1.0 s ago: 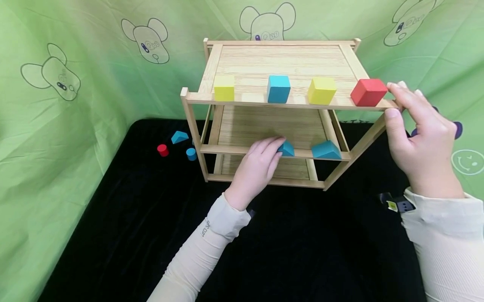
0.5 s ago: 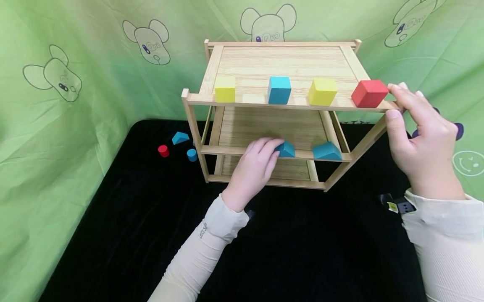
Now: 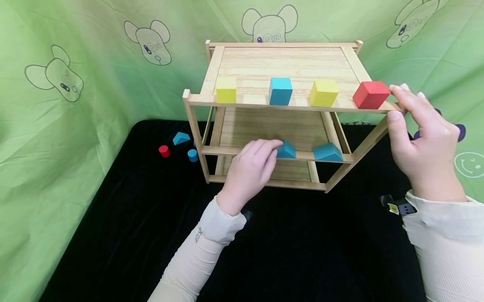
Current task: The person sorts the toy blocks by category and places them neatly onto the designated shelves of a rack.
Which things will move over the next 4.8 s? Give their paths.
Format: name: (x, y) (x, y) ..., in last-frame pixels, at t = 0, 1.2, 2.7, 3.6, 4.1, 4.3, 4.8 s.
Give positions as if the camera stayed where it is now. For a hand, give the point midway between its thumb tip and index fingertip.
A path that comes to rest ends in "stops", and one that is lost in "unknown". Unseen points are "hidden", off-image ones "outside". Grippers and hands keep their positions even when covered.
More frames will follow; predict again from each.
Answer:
left hand: (291, 147) (214, 126) (192, 124) (192, 132) stops

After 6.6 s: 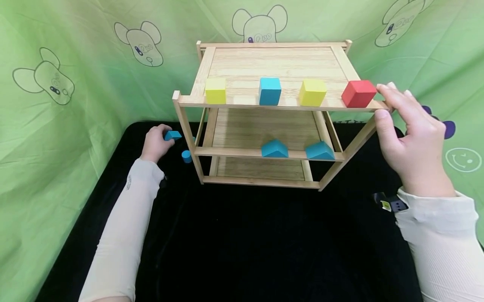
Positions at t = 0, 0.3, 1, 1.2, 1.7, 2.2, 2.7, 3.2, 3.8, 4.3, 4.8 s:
blue triangular block: (172, 135) (174, 137) (175, 140) (175, 140) (175, 144) (172, 143) (170, 144) (170, 146) (177, 152) (182, 156) (193, 155)
left hand: (184, 134) (186, 135) (188, 138) (188, 139) (187, 141) (185, 141) (184, 142) (183, 144) (190, 152) (194, 154) (204, 154)

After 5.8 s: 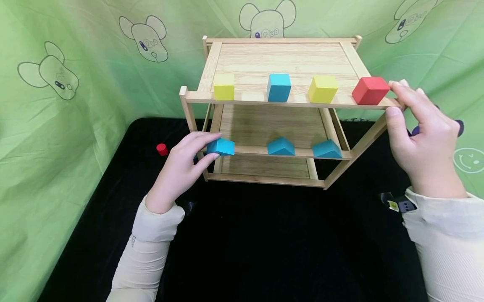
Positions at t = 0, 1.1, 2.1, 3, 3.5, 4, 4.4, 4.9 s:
left hand: (232, 146) (240, 142) (239, 142) (230, 142) (205, 131) (194, 127) (195, 128) (198, 136)

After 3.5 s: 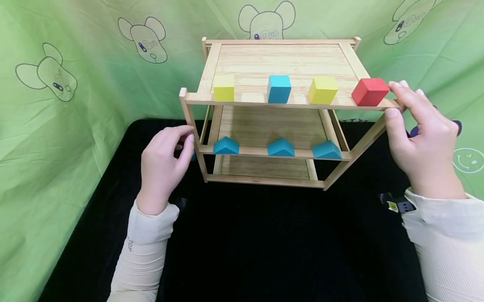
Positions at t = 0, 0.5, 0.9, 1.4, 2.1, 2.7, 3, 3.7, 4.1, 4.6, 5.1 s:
left hand: (205, 132) (194, 128) (195, 129) (197, 137) (199, 146) (203, 151) (203, 152) (203, 152) (203, 152) (202, 152) (200, 150)

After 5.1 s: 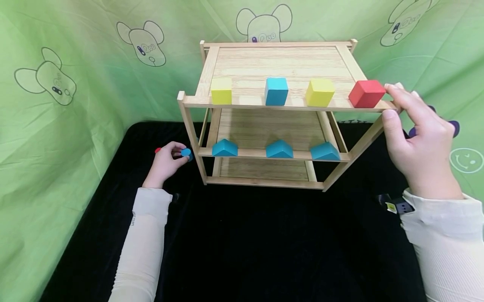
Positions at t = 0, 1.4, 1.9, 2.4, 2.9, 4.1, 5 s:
blue cylinder block: (186, 154) (185, 162) (187, 170) (197, 178) (214, 183) (258, 186) (294, 179)
left hand: (199, 152) (198, 161) (200, 169) (210, 178) (227, 184) (273, 186) (309, 178)

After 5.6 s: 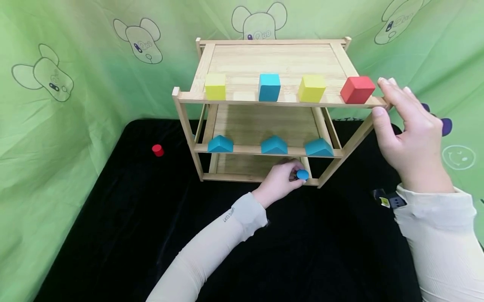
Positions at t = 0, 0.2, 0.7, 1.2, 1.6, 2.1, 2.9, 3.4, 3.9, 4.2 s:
left hand: (318, 176) (319, 176) (321, 176) (321, 175) (320, 175) (320, 174) (308, 181) (305, 184) (286, 167) (255, 151)

